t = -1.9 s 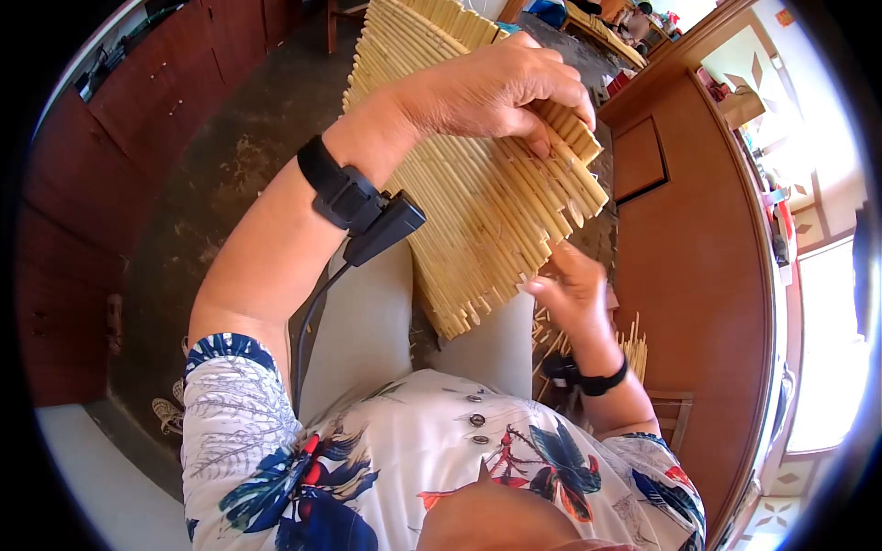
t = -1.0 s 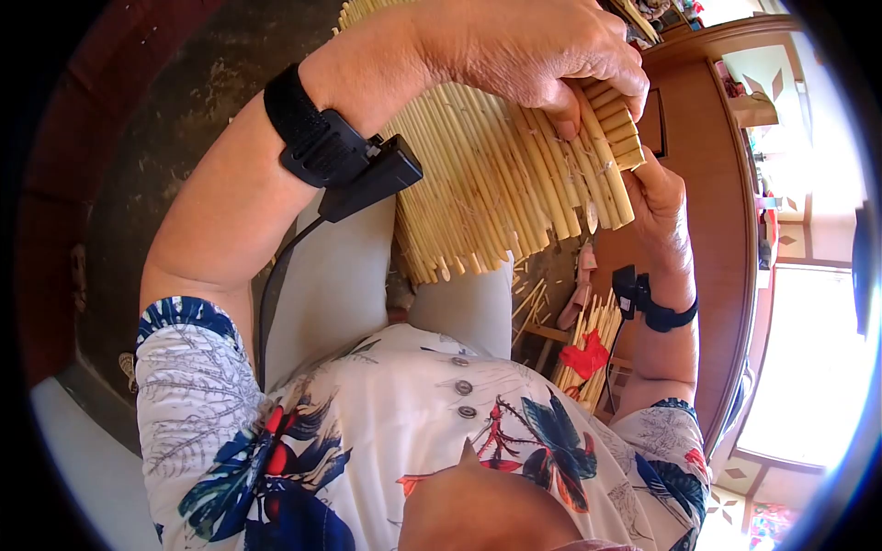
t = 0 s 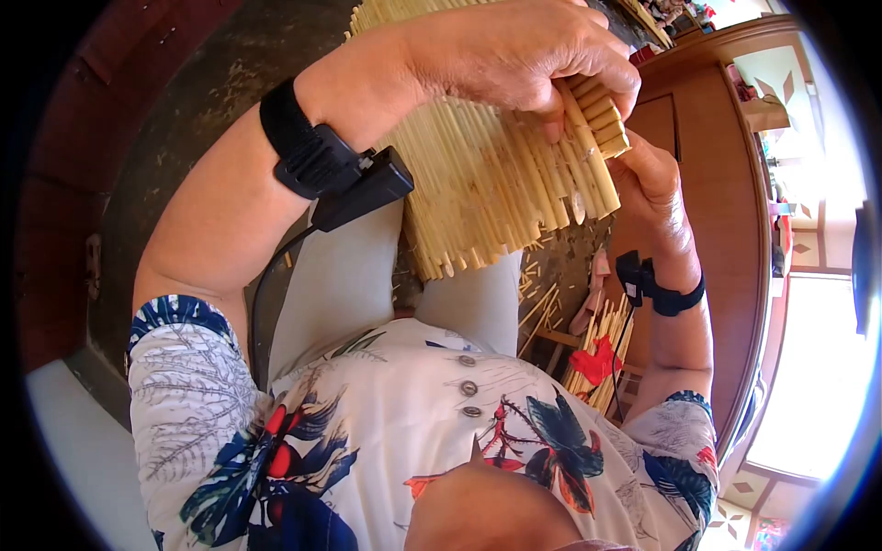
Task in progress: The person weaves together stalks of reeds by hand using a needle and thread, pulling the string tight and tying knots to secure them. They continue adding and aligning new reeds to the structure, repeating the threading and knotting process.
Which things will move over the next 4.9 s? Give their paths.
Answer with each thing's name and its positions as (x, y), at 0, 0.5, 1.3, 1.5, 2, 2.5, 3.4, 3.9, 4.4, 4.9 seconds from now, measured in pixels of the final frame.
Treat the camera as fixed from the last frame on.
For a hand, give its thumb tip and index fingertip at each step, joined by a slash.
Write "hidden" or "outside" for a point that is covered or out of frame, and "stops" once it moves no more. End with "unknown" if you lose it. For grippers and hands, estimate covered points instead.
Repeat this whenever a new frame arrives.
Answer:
woven reed mat: (482, 145) (469, 153) (480, 152) (485, 152) (500, 155) (506, 151) (491, 140) (445, 74) (428, 51) (422, 24)
needle with white thread: hidden hidden hidden hidden hidden hidden hidden hidden (585, 68) (661, 146)
left hand: (554, 108)/(597, 120) (542, 117)/(580, 135) (561, 128)/(604, 130) (569, 131)/(613, 127) (590, 134)/(631, 120) (600, 123)/(655, 116) (591, 119)/(620, 103) (568, 67)/(592, 38) (561, 49)/(580, 32) (558, 59)/(565, 31)
right hand: (596, 155)/(596, 149) (588, 159)/(587, 156) (589, 156)/(586, 151) (598, 158)/(593, 145) (605, 167)/(604, 126) (617, 152)/(609, 132) (615, 143)/(610, 125) (680, 109)/(698, 85) (583, 97)/(589, 75) (639, 215)/(661, 218)

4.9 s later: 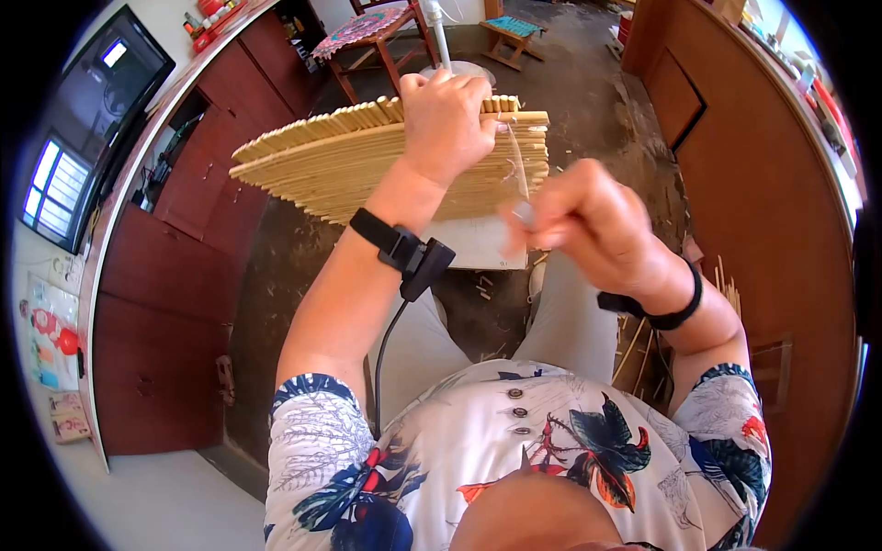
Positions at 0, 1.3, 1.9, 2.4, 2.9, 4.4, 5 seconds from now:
woven reed mat: (389, 158) (429, 254) (431, 260) (434, 261) (420, 168) (426, 147) (421, 144)
needle with white thread: (520, 172) (641, 355) (644, 355) (643, 350) (574, 216) (509, 99) (504, 92)
left hand: (494, 120)/(481, 97) (465, 299)/(469, 295) (474, 297)/(478, 293) (478, 302)/(489, 292) (470, 115)/(469, 91) (470, 90)/(466, 73) (481, 89)/(466, 71)
right hand: (535, 231)/(551, 223) (766, 351)/(763, 355) (776, 338)/(774, 346) (780, 333)/(778, 340) (749, 199)/(747, 185) (517, 105)/(511, 114) (507, 103)/(503, 112)

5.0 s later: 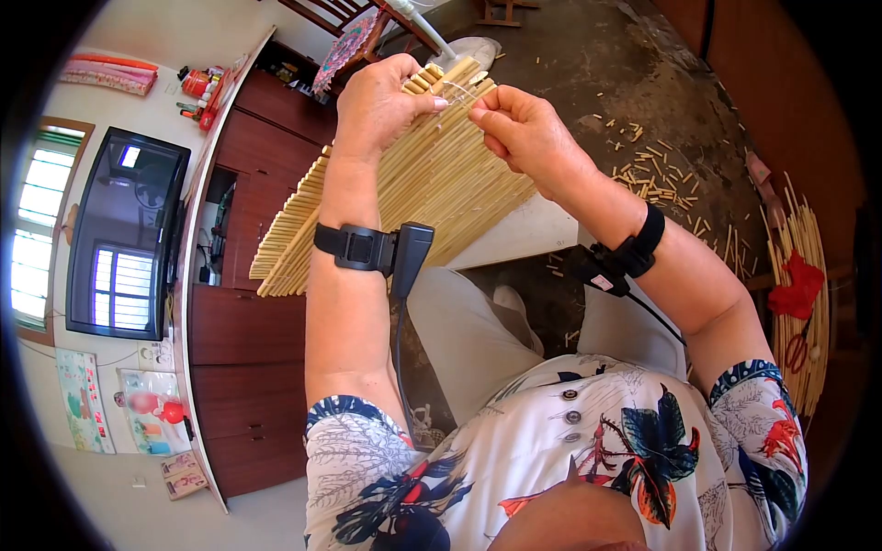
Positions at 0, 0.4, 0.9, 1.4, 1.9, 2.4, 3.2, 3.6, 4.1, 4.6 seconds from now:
woven reed mat: (411, 176) (412, 178) (411, 180) (412, 180) (414, 184) (386, 275) (445, 267) (441, 266) (439, 267) (433, 278)
needle with white thread: (463, 94) (464, 95) (464, 97) (464, 97) (466, 103) (513, 187) (519, 295) (518, 299) (515, 300) (528, 301)
left hand: (445, 98)/(424, 83) (447, 99)/(425, 84) (448, 99)/(424, 83) (439, 101)/(421, 86) (445, 103)/(422, 92) (485, 185)/(467, 174) (483, 295)/(482, 284) (478, 297)/(477, 293) (479, 303)/(476, 295) (483, 312)/(480, 300)
right hand: (471, 105)/(472, 115) (473, 105)/(473, 116) (474, 105)/(474, 117) (474, 106)/(475, 118) (476, 113)/(471, 125) (530, 200)/(527, 211) (530, 308)/(528, 319) (531, 309)/(527, 319) (526, 307)/(523, 319) (533, 315)/(526, 320)

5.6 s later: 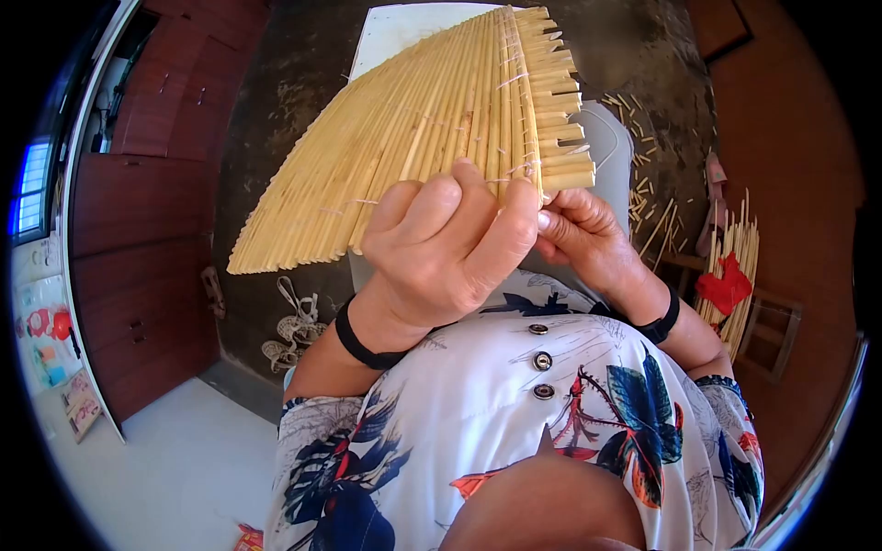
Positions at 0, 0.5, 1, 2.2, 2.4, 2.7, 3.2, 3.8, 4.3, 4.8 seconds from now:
woven reed mat: (420, 124) (438, 115) (234, 137) outside outside outside outside outside (524, 51) (518, 93)
needle with white thread: (546, 198) (548, 195) (509, 10) outside outside outside outside outside (588, 42) (554, 159)
left hand: (503, 194)/(513, 176) (507, 185)/(525, 174) outside outside outside outside outside outside (545, 10)/outside (519, 141)/(542, 129)
right hand: (531, 208)/(521, 212) (532, 198)/(524, 201) (511, 32)/(507, 59) outside outside outside outside outside (608, 73)/(590, 83) (577, 178)/(560, 186)

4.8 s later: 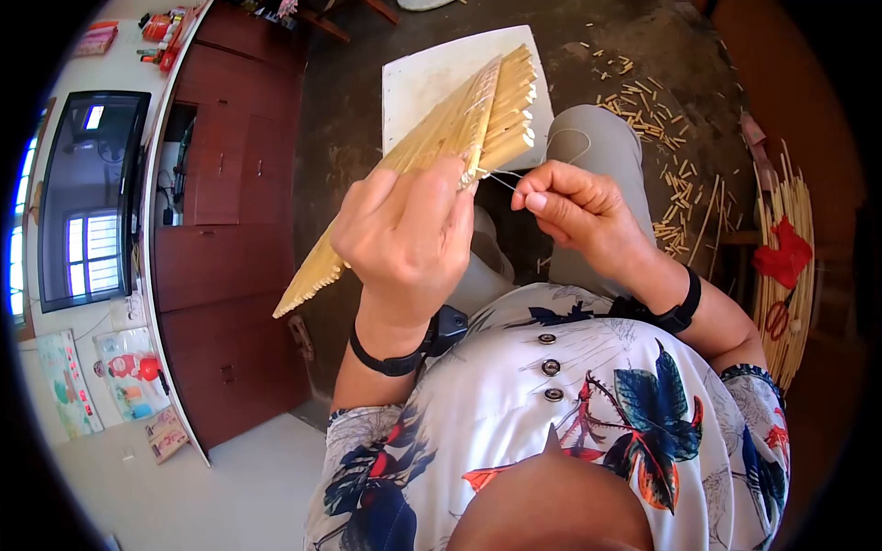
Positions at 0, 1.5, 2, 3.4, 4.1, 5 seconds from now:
woven reed mat: (434, 145) (377, 186) (394, 209) (388, 216) (388, 209) (401, 197)
needle with white thread: (503, 180) (465, 226) (487, 254) (487, 253) (495, 238) hidden
left hand: (456, 178)/(455, 168) (424, 225)/(406, 226) (449, 256)/(430, 262) (444, 257)/(438, 260) (438, 244)/(441, 243) (458, 244)/(445, 247)
right hand: (528, 191)/(516, 202) (491, 229)/(483, 240) (504, 255)/(498, 270) (498, 251)/(493, 263) (509, 249)/(503, 248) unknown

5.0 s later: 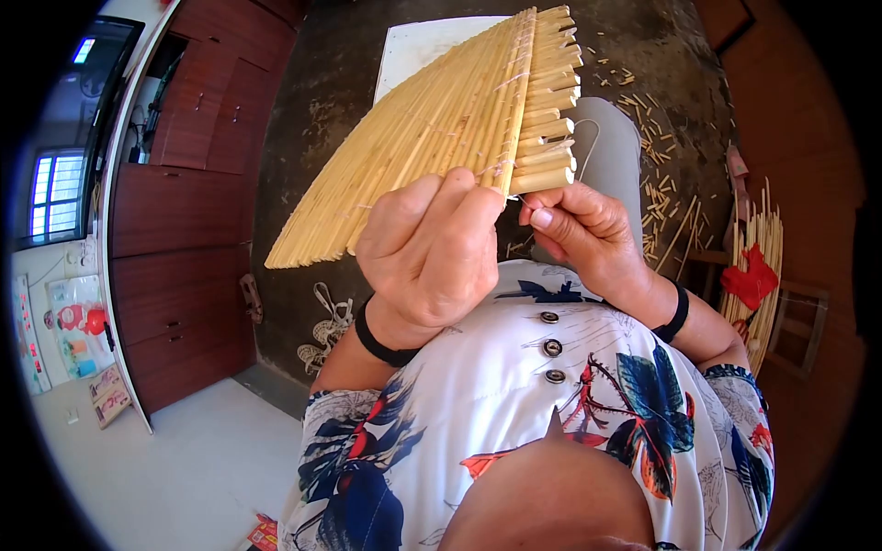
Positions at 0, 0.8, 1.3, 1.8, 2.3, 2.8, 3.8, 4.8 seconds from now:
woven reed mat: (441, 127) (437, 135) (440, 148) (345, 99) (345, 70) (331, 68) (328, 94) (409, 125)
needle with white thread: hidden (525, 204) (550, 208) (535, 141) (506, 102) (498, 152) (683, 44) (678, 124)
left hand: (487, 192)/(489, 185) (490, 197)/(504, 192) (516, 196)/(529, 188) (484, 73)/(508, 52) (473, 62)/(503, 35) (469, 77)/(495, 47) (442, 139)/(453, 119) (425, 194)/(424, 174)

